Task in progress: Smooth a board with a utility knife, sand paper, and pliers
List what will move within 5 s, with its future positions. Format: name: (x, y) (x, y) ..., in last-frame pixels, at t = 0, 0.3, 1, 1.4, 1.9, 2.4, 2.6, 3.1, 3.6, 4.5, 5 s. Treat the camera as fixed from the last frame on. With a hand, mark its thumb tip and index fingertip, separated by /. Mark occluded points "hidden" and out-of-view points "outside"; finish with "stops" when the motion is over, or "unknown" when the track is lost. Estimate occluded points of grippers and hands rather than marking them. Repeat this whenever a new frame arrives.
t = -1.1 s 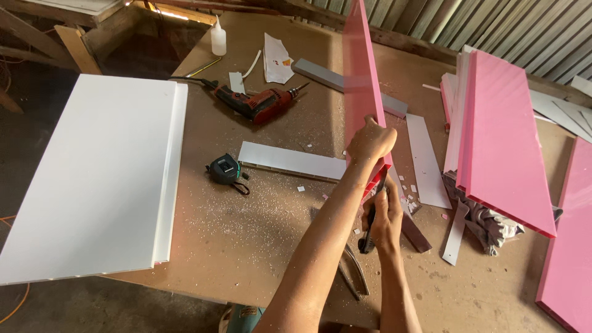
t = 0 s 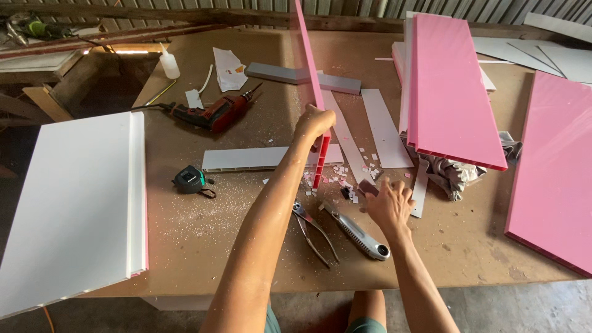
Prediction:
pink hollow plastic board: (312, 93) (319, 86) (311, 83) (308, 84) (309, 90) (309, 88) (308, 90) (309, 80) stops
dark brown sanding block: (372, 191) (368, 181) (332, 165) (329, 160) (330, 161) (328, 159) (325, 163) (336, 159) (336, 157) (333, 161) (365, 179)
left hand: (335, 127)/(314, 112) (336, 123)/(320, 112) (330, 121)/(317, 114) (329, 119)/(317, 114) (330, 119)/(318, 115) (329, 117)/(318, 112) (328, 116)/(318, 112) (335, 117)/(323, 111) (335, 118)/(324, 113) (332, 116)/(321, 112) (330, 115)/(317, 112)
right hand: (369, 196)/(384, 184) (362, 190)/(369, 182) (328, 170)/(331, 162) (328, 163)/(326, 161) (331, 161)/(328, 161) (329, 160)/(325, 164) (329, 163)/(326, 167) (337, 162)/(339, 159) (336, 156)/(339, 158) (332, 158)/(335, 163) (360, 183)/(364, 184)

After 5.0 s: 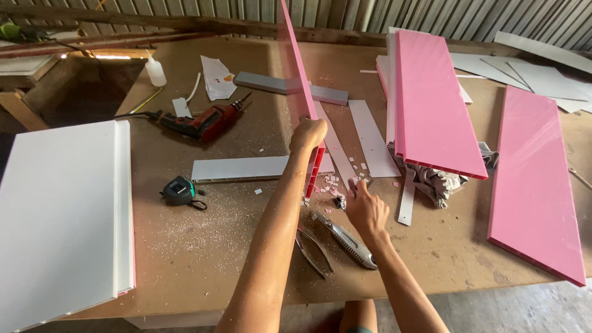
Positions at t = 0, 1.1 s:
left hand: (321, 128)/(307, 124) (309, 158)/(317, 129)

